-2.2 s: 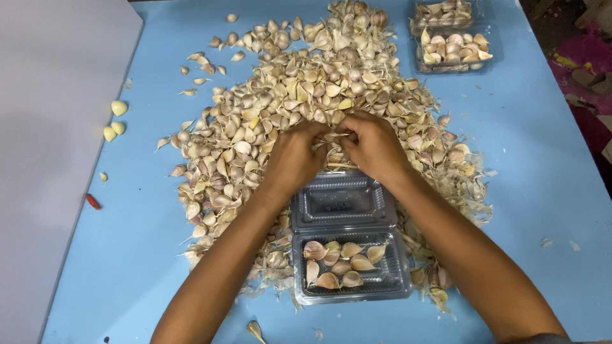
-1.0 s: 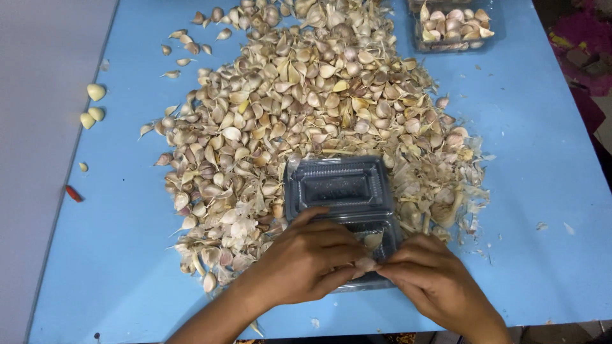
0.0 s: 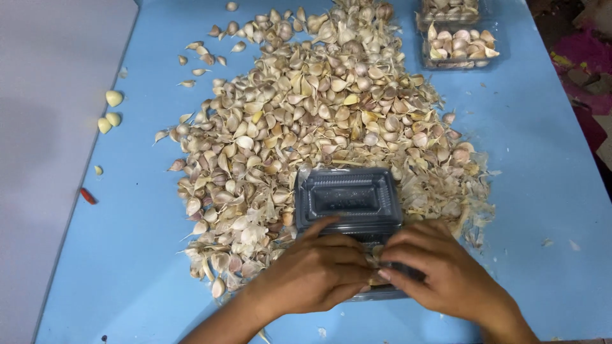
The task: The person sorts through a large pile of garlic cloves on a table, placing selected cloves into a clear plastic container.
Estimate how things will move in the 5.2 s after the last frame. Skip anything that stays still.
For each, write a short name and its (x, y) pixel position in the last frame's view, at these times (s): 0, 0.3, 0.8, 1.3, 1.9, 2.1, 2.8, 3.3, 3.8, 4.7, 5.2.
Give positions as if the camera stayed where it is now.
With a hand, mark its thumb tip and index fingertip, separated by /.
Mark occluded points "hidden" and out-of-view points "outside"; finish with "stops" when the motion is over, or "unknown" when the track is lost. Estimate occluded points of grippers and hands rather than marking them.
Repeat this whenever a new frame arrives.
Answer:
pale garlic clove: hidden hidden hidden hidden (321, 146) (342, 150) (389, 262) stops
left hand: (370, 285)/(377, 280) (341, 250)/(341, 235) (267, 179)/(272, 166) (275, 178)/(286, 170) (278, 185)/(286, 178) (279, 186)/(286, 180) (284, 186)/(288, 174) (286, 187)/(287, 174) (283, 189)/(289, 179) (282, 197)/(288, 183) (282, 197)/(288, 183)
right hand: (379, 273)/(380, 263) (385, 191)/(383, 176) (336, 149)/(333, 138) (303, 159)/(299, 150) (327, 148)/(316, 140) (349, 150)/(337, 144) (391, 274)/(385, 264) (385, 284)/(375, 273) (377, 218)/(371, 211) (328, 150)/(324, 140) (324, 148)/(325, 142)

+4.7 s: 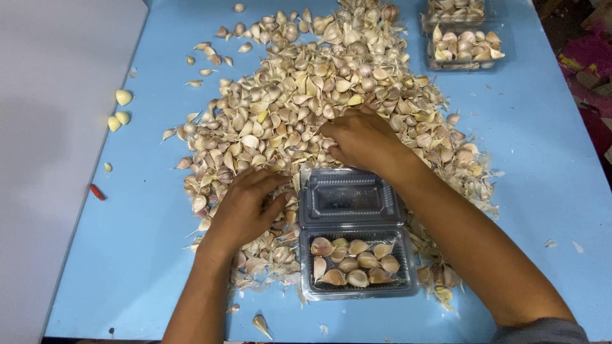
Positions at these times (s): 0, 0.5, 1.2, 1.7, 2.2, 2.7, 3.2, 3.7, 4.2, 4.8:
pale garlic clove: hidden hidden hidden (346, 130) (377, 132) (386, 209) (385, 228) (367, 254) (382, 235) (377, 243)
right hand: (333, 150)/(329, 140) (329, 148)/(330, 142) (337, 142)/(329, 138) (346, 141)/(338, 134) (374, 140)/(372, 126) (391, 222)/(382, 201) (391, 238)/(382, 217) (372, 259)/(362, 245) (388, 241)/(377, 229) (403, 221)/(402, 205)

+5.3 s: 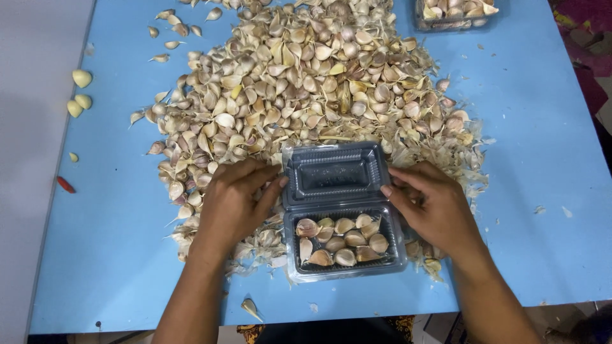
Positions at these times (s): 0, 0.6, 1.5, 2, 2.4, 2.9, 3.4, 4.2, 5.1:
pale garlic clove: hidden hidden hidden hidden (365, 113) (383, 126) (383, 219) (375, 236) hidden
right hand: (386, 190)/(388, 169) (383, 188)/(386, 166) (364, 122)/(348, 110) (367, 128)/(359, 117) (366, 125)/(362, 114) (385, 131)/(373, 120) (380, 230)/(380, 213) (378, 246)/(378, 237) (363, 257)/(357, 237)

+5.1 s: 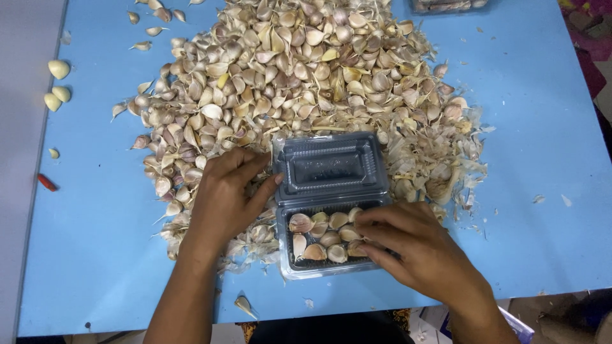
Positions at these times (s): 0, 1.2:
left hand: (281, 177)/(270, 158) (281, 181)/(267, 139)
right hand: (360, 252)/(353, 232) (378, 198)/(391, 165)

